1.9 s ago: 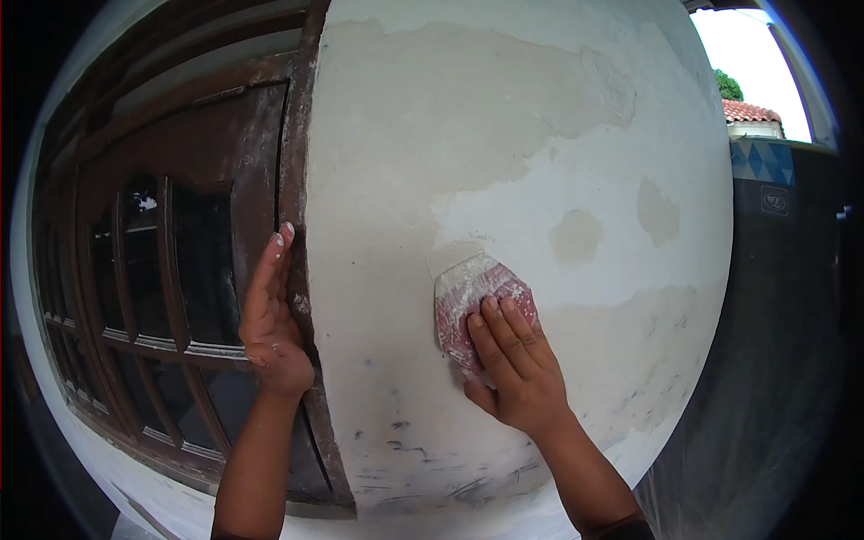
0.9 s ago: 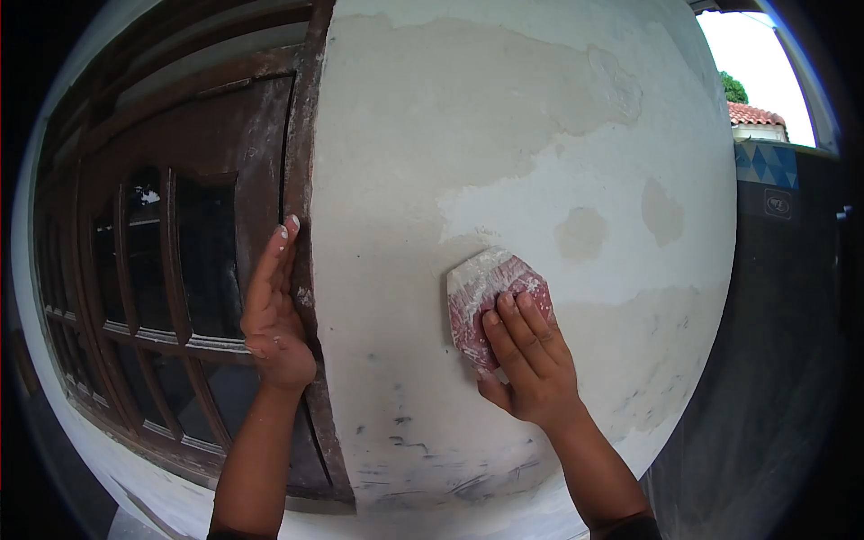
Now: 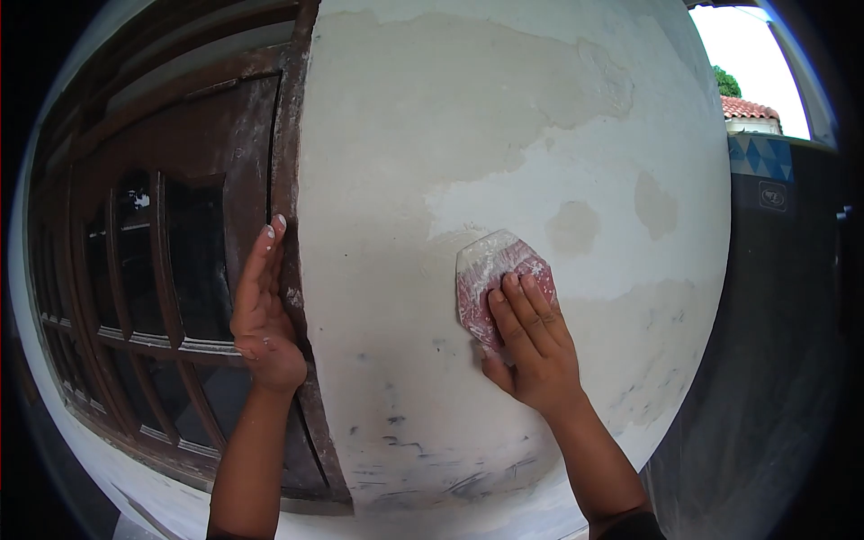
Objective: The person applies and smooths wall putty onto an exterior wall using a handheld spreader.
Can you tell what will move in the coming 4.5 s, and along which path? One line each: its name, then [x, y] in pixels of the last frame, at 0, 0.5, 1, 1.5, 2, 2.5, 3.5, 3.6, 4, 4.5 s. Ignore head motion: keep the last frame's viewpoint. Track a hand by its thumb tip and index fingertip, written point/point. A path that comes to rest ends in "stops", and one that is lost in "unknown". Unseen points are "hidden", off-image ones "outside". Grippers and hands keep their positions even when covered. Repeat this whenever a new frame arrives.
red putty-smeared spreader: [504, 286] [526, 294] [501, 287] [507, 298] [480, 284] [475, 299] [497, 310] [490, 290] [490, 295] [486, 282]
right hand: [487, 345]/[493, 295] [503, 347]/[515, 296] [484, 345]/[494, 293] [487, 355]/[493, 303] [473, 344]/[476, 292] [466, 358]/[464, 309] [481, 366]/[484, 314] [473, 352]/[477, 296] [475, 355]/[479, 302] [475, 343]/[477, 290]

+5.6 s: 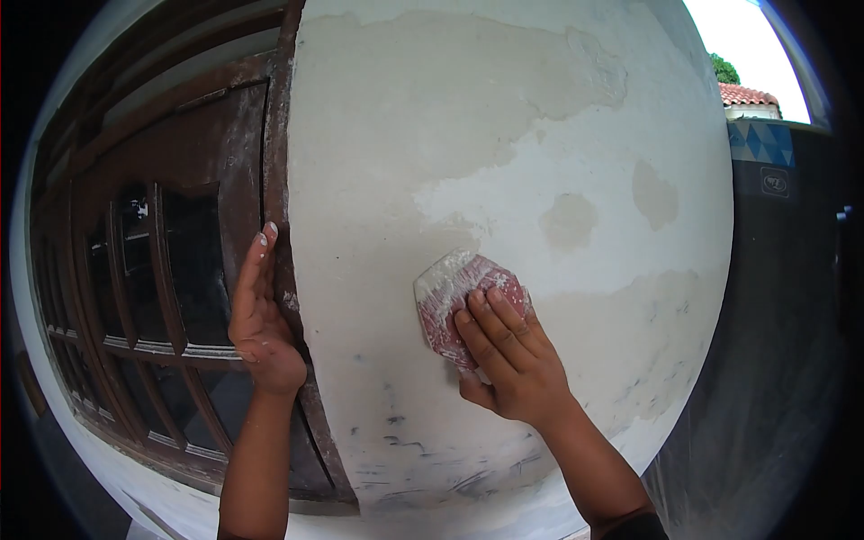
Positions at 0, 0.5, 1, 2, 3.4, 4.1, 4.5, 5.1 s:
red putty-smeared spreader: [471, 306] [495, 326] [495, 309] [493, 321] [584, 509] outside outside outside
right hand: [465, 364]/[461, 312] [483, 378]/[483, 330] [475, 365]/[474, 315] [479, 379]/[476, 334] [618, 506]/[598, 509] outside outside outside

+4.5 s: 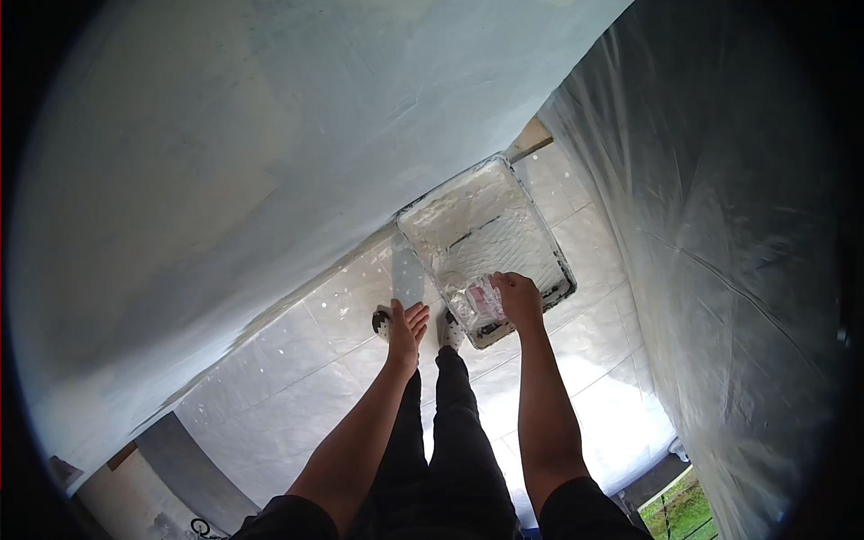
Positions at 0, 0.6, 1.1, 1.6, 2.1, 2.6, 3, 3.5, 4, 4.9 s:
red putty-smeared spreader: [477, 301] [470, 303] [463, 299] [470, 292] [472, 302] [469, 295] [461, 294] [464, 292] [465, 295] [488, 319]
left hand: [390, 300]/[422, 304] [410, 297]/[444, 303] [408, 296]/[445, 303] [407, 296]/[443, 303] [407, 295]/[445, 302] [406, 295]/[444, 301] [406, 295]/[443, 302] [407, 296]/[444, 302] [407, 296]/[444, 302] [375, 307]/[417, 305]
right hand: [497, 274]/[498, 284] [481, 279]/[484, 291] [472, 271]/[477, 286] [479, 265]/[477, 277] [480, 275]/[483, 287] [481, 268]/[484, 280] [469, 266]/[473, 277] [469, 262]/[466, 281] [464, 267]/[472, 285] [520, 283]/[510, 302]

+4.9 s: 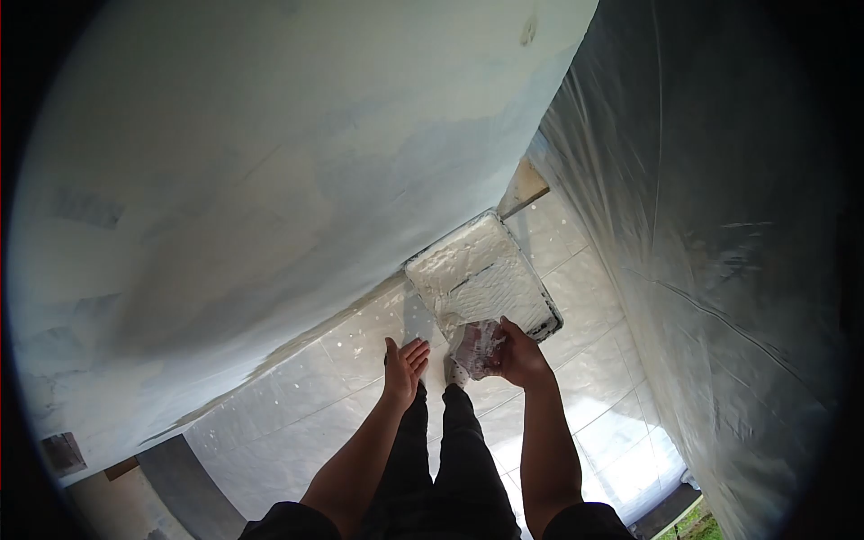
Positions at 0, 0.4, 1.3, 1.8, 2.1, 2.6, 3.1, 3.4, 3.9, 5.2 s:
red putty-smeared spreader: [477, 348] [437, 376] hidden hidden hidden hidden hidden hidden hidden hidden
left hand: [384, 338]/[421, 340] [253, 429]/[310, 355] unknown
right hand: [503, 318]/[494, 334] [501, 350]/[450, 352] unknown

